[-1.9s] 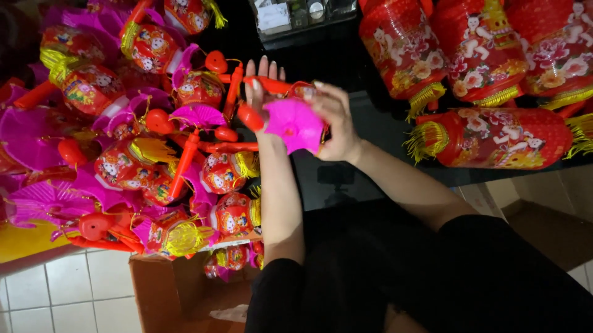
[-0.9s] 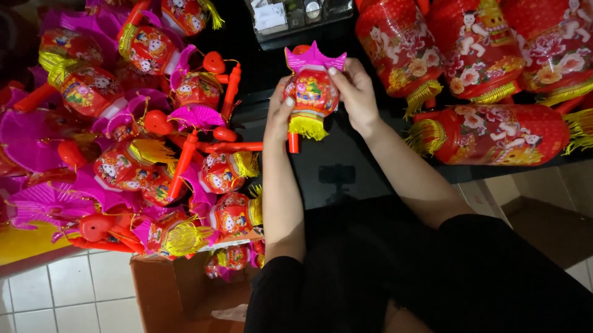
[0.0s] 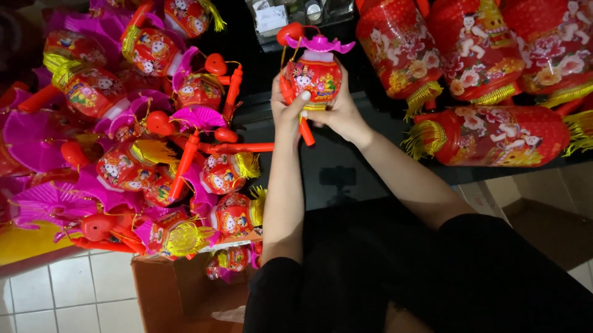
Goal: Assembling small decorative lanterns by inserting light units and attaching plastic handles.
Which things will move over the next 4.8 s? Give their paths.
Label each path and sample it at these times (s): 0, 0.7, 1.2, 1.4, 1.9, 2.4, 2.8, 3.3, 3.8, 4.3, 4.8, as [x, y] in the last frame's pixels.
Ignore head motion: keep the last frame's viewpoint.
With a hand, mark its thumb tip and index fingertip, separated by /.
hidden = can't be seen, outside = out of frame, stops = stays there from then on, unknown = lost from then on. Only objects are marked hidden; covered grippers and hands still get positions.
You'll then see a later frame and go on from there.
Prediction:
small red lantern with magenta top: [315, 79] [279, 80] [260, 81] stops
red plastic lantern handle: [297, 113] [282, 103] [302, 87] [306, 92] [303, 93] [313, 88] [308, 89] [315, 85] [318, 86] [292, 93] [292, 99]
left hand: [308, 94]/[290, 69] [253, 96]/[236, 77] [276, 88]/[278, 67] [280, 89]/[281, 72] [281, 87]/[282, 74] [278, 86]/[281, 75] [281, 85]/[283, 74] [281, 84]/[282, 74] [272, 83]/[274, 73] [288, 83]/[275, 86] [296, 84]/[281, 89]
right hand: [302, 113]/[329, 60] [302, 116]/[294, 93] [325, 86]/[318, 94] [327, 85]/[331, 112] [328, 96]/[327, 110] [332, 94]/[327, 86] [333, 92]/[323, 84] [330, 94]/[331, 75] [331, 92]/[333, 78] [311, 113]/[314, 99] [311, 107]/[309, 96]

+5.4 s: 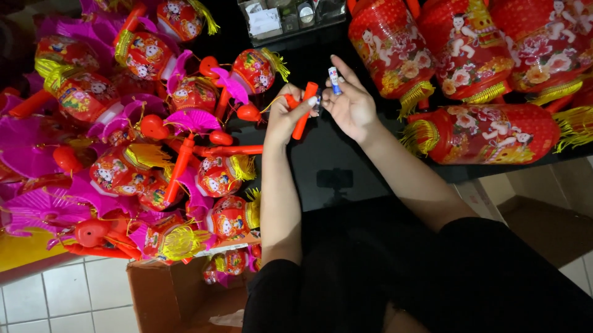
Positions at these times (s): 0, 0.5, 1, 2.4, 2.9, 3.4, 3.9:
red plastic lantern handle: [305, 111] [306, 112] [310, 116] [314, 120] [310, 118] stops
blue and white battery: [335, 80] [344, 79] [336, 83] [335, 85] [328, 92] hidden hidden
left hand: [314, 101]/[297, 102] [316, 104]/[299, 103] [322, 112]/[304, 107] [328, 119]/[306, 112] [331, 118]/[306, 110] [317, 109]/[296, 106] [324, 112]/[302, 107]
right hand: [339, 80]/[333, 59] [342, 79]/[345, 57] [338, 82]/[346, 73] [341, 80]/[349, 71] [329, 89]/[333, 80] [320, 109]/[325, 89] [325, 98]/[325, 85]

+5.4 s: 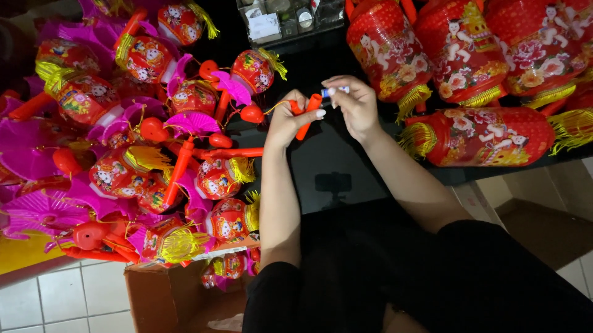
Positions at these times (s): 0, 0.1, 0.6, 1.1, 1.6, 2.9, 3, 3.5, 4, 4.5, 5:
red plastic lantern handle: [309, 117] [307, 116] [311, 114] [303, 99] [299, 100] [311, 101] [310, 101] [314, 106] [317, 109] [316, 110] [310, 103]
blue and white battery: [335, 92] [334, 93] [330, 92] [298, 79] hidden hidden hidden hidden hidden hidden hidden
left hand: [322, 115]/[300, 110] [320, 113]/[298, 109] [327, 118]/[304, 112] [309, 93]/[290, 105] [279, 85]/[280, 79] [295, 90]/[291, 79] [297, 89]/[291, 79] [297, 91]/[294, 80] [301, 94]/[297, 82] stops
right hand: [330, 88]/[330, 82] [327, 94]/[329, 83] [331, 89]/[326, 72] [301, 123]/[299, 98] [309, 111]/[304, 108] [317, 111]/[313, 104] [316, 112]/[313, 102] [316, 100]/[310, 105] [317, 101]/[312, 106] [315, 107]/[311, 106] [309, 111]/[307, 103]

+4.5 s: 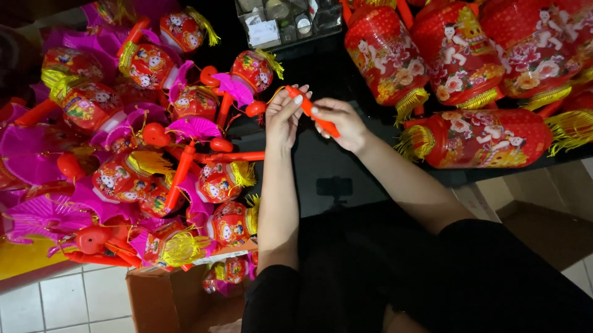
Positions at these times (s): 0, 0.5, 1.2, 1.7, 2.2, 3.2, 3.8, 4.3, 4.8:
small red lantern with magenta top: [250, 72] [250, 72] [250, 72] [250, 72] [250, 72] [250, 72] [250, 72] [259, 84] [325, 92]
red plastic lantern handle: [315, 113] [309, 106] [319, 120] [312, 113] [313, 126] [313, 119] [313, 119] [331, 103] [362, 105]
left hand: [302, 98]/[297, 87] [303, 99]/[296, 89] [307, 110]/[303, 92] [303, 102]/[297, 89] [302, 122]/[302, 101] [303, 111]/[305, 91] [303, 111]/[305, 91] [309, 109]/[319, 100] [304, 120]/[284, 79]
right hand: [313, 110]/[310, 109] [308, 114]/[306, 106] [318, 103]/[336, 136] [312, 112]/[309, 106] [318, 114]/[329, 139] [318, 110]/[313, 131] [315, 108]/[322, 135] [327, 112]/[328, 97] [367, 112]/[354, 99]

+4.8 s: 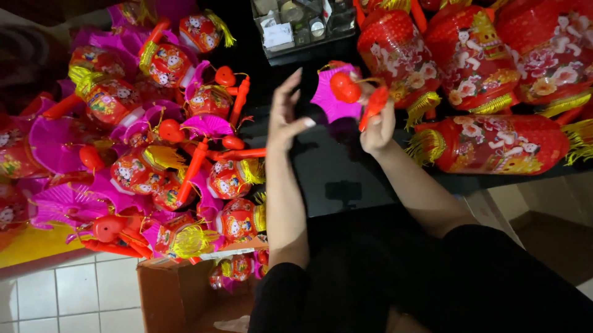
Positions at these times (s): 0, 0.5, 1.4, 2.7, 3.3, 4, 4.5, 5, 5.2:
small red lantern with magenta top: [337, 93] [339, 113] [329, 149] [334, 116] [331, 127] [341, 159] [337, 154] [324, 131] [325, 132]
red plastic lantern handle: [373, 106] [399, 72] [366, 134] [356, 110] [365, 111] [373, 136] [382, 159] [369, 120] [365, 122]
left hand: [316, 119]/[298, 79] [335, 152]/[328, 91] [319, 151]/[324, 131] [327, 117]/[324, 111] [343, 156]/[330, 119] [344, 182]/[331, 137] [343, 187]/[332, 141] [301, 124]/[328, 124] [303, 129]/[327, 126]
right hand: [378, 114]/[366, 101] [414, 67]/[377, 50] [368, 116]/[353, 130] [356, 104]/[345, 96] [356, 116]/[357, 101] [376, 183]/[364, 159] [362, 161]/[361, 137] [368, 105]/[352, 105] [365, 110]/[350, 109]

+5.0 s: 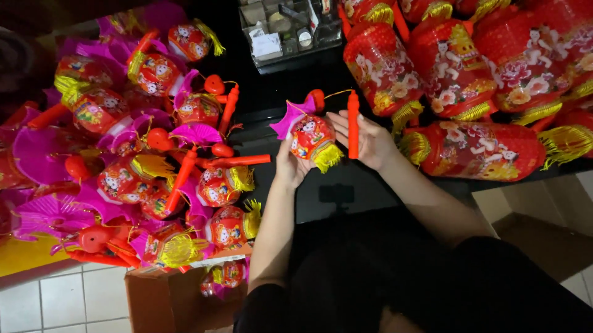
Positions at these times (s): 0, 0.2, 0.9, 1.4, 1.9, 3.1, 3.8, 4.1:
small red lantern with magenta top: [310, 137] [312, 137] [332, 131] [331, 129] [299, 118] [265, 127] stops
red plastic lantern handle: [353, 126] [350, 127] [353, 138] [357, 132] [348, 129] [331, 131] [327, 127] [334, 128]
left hand: [287, 130]/[314, 129] [290, 135]/[313, 132] [325, 155]/[311, 123] [331, 159]/[335, 168] [311, 151]/[331, 154] [320, 127]/[323, 113] [317, 126]/[318, 112] [314, 123]/[317, 111]
right hand: [352, 111]/[336, 111] [349, 116]/[335, 115] [344, 142]/[338, 107] [343, 138]/[342, 108] [348, 116]/[337, 123] [341, 132]/[342, 144] [349, 127]/[350, 141] [341, 135]/[351, 132]

